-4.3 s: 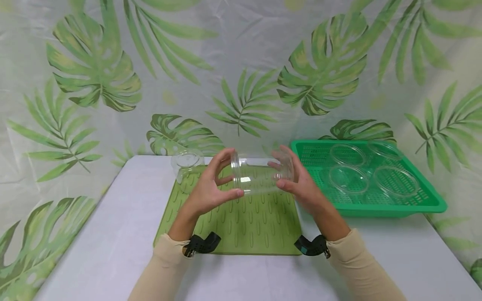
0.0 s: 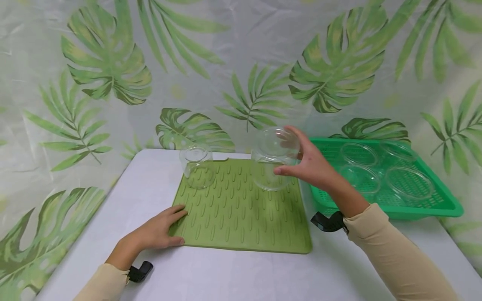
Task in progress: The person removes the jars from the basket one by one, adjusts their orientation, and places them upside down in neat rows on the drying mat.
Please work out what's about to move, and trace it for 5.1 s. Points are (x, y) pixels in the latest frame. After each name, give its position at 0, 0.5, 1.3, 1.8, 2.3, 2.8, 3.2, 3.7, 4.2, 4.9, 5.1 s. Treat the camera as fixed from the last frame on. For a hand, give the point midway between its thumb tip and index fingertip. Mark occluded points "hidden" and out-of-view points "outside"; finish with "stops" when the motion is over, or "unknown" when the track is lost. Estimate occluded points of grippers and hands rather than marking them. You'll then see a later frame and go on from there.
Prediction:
clear plastic jar: (275, 158) (261, 159) (244, 165) (239, 169) (237, 167) stops
right hand: (281, 147) (268, 148) (250, 154) (244, 156) (244, 157) (243, 158) (241, 157) (240, 159) (241, 159) (246, 155) (250, 152)

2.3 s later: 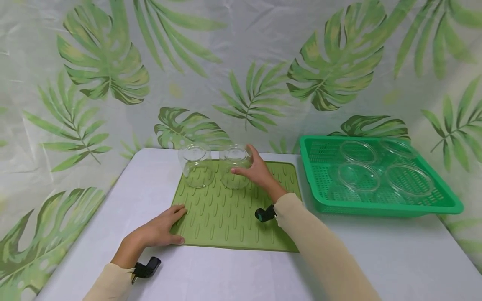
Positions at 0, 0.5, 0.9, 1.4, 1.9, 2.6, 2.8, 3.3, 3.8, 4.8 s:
right hand: (243, 155) (242, 157) (240, 156) (239, 158) (239, 158) (244, 153) (248, 151) (274, 152) (325, 155) (358, 170)

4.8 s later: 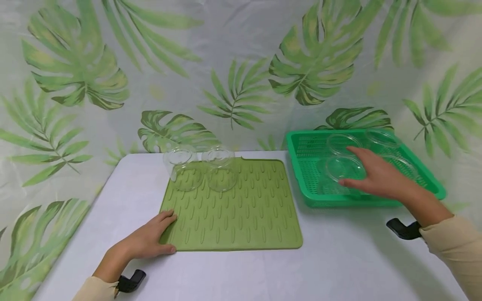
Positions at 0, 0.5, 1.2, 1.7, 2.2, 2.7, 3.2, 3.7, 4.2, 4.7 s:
clear plastic jar: (339, 176) (339, 176) (334, 176) (332, 175) (347, 155) (338, 156) (330, 150) (323, 147) (317, 147) (303, 151)
right hand: (343, 164) (343, 169) (342, 171) (341, 171) (358, 149) (350, 148) (340, 139) (328, 138) (318, 141) (301, 146)

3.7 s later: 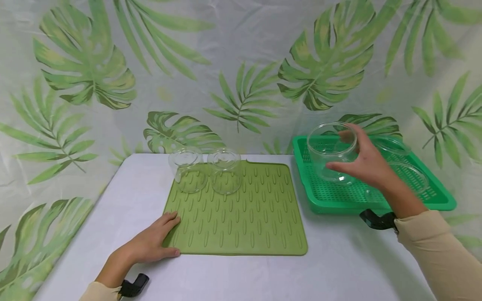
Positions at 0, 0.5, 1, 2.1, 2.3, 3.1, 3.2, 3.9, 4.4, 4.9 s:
clear plastic jar: (333, 152) (327, 152) (313, 156) (307, 163) (305, 163) (300, 161) (296, 162) (273, 177) (262, 183) (257, 188)
right hand: (337, 144) (327, 146) (309, 151) (304, 160) (302, 161) (297, 159) (295, 161) (274, 175) (265, 184) (261, 189)

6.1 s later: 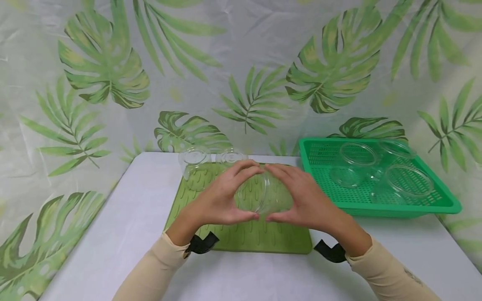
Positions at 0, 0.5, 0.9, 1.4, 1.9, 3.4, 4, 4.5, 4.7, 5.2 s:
clear plastic jar: (263, 191) (268, 187) (272, 179) (273, 175) (279, 166) (294, 175) (310, 177) (309, 174) (305, 171) (297, 168)
left hand: (264, 193) (259, 188) (254, 180) (253, 174) (256, 167) (205, 203) (184, 216) (190, 221) (192, 222) (194, 225)
right hand: (269, 192) (280, 188) (288, 178) (293, 166) (301, 163) (310, 169) (320, 172) (318, 167) (314, 163) (306, 158)

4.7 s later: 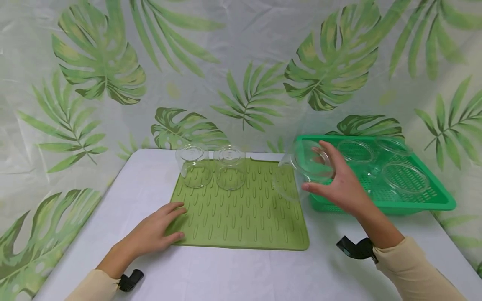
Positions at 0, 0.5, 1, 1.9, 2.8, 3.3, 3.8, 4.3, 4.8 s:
clear plastic jar: (303, 169) (295, 166) (289, 161) (275, 166) (269, 169) stops
right hand: (312, 161) (304, 156) (296, 150) (282, 155) (276, 159) stops

